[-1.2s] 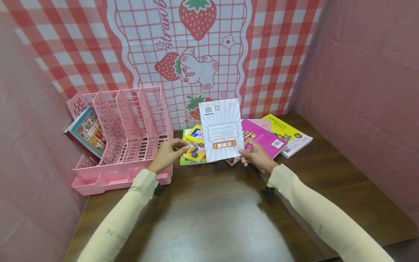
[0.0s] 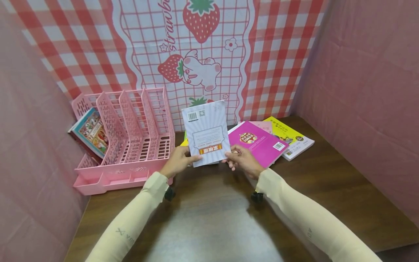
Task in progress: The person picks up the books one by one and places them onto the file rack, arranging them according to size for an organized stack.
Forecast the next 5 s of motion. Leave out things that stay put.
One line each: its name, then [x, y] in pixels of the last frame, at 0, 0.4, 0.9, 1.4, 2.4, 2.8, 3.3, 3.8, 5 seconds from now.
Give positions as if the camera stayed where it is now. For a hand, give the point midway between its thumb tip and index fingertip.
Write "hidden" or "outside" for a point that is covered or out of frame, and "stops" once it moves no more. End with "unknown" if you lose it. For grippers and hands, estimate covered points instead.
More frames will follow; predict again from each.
white book with orange label: [206, 133] [200, 128] [190, 125] [179, 122] [153, 118] [149, 117] [149, 117] [146, 117] [123, 120]
left hand: [205, 155] [200, 151] [191, 147] [182, 144] [161, 140] [158, 140] [158, 140] [155, 140] [133, 142]
right hand: [231, 154] [226, 156] [221, 157] [216, 159] [197, 161] [183, 162] [172, 162] stops

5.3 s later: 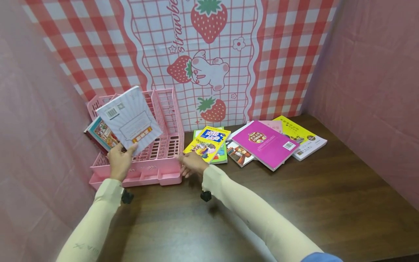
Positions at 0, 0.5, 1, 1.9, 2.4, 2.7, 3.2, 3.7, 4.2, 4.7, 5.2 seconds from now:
white book with orange label: [130, 121] [122, 121] [113, 123] [93, 125] [82, 128] [77, 128] [91, 127] [91, 126] [90, 126] [105, 130] [106, 130]
left hand: [140, 142] [133, 143] [124, 144] [107, 147] [99, 149] [97, 150] [108, 151] [108, 152] [108, 150] [116, 150] [116, 149]

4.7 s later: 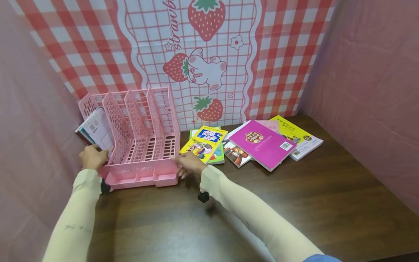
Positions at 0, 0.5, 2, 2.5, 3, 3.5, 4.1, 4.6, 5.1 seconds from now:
yellow book with blue title panel: [204, 143] [204, 143] [204, 143] [215, 143] [222, 145] [227, 136] [215, 127] [205, 129] [203, 132]
left hand: [110, 150] [110, 149] [182, 145] [183, 146] [182, 146] [184, 146] [187, 145] [196, 147] [202, 152]
right hand: [178, 161] [178, 161] [206, 163] [232, 151] [243, 150] [247, 147] [239, 144] [229, 146] [227, 146]

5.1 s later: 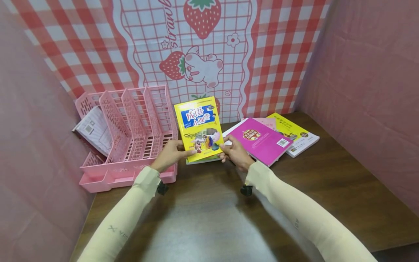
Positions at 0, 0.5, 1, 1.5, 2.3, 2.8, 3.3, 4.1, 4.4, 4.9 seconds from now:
yellow book with blue title panel: [200, 130] [195, 126] [173, 114] [157, 111] [152, 113] [142, 114] [128, 116] [112, 117] [103, 118] [91, 120]
left hand: [199, 150] [195, 144] [179, 133] [166, 131] [158, 131] [150, 132] [137, 134] [122, 135] [114, 136] [103, 138]
right hand: [225, 144] [220, 145] [207, 155] [183, 159] [175, 159] stops

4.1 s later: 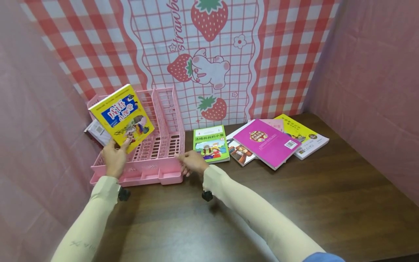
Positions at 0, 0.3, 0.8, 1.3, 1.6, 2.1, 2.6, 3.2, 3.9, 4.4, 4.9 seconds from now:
yellow book with blue title panel: [122, 119] [113, 119] [102, 121] [92, 124] [85, 127] [83, 128] [84, 129] [103, 131] [103, 128] [108, 130] [108, 131]
left hand: [131, 136] [123, 136] [113, 138] [103, 142] [98, 145] [96, 145] [97, 147] [115, 147] [113, 144] [121, 150] [119, 146]

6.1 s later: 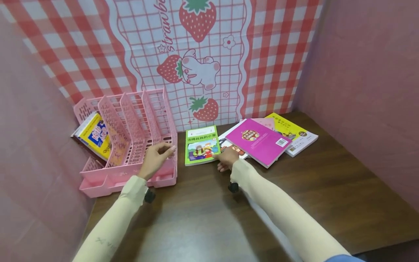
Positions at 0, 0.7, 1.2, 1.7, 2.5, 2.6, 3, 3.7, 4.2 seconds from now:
green storybook: [202, 145] [204, 148] [215, 143] [218, 143] [222, 132] [222, 130] [222, 125] stops
right hand: [218, 158] [224, 154] [234, 148] [236, 152] [241, 143] stops

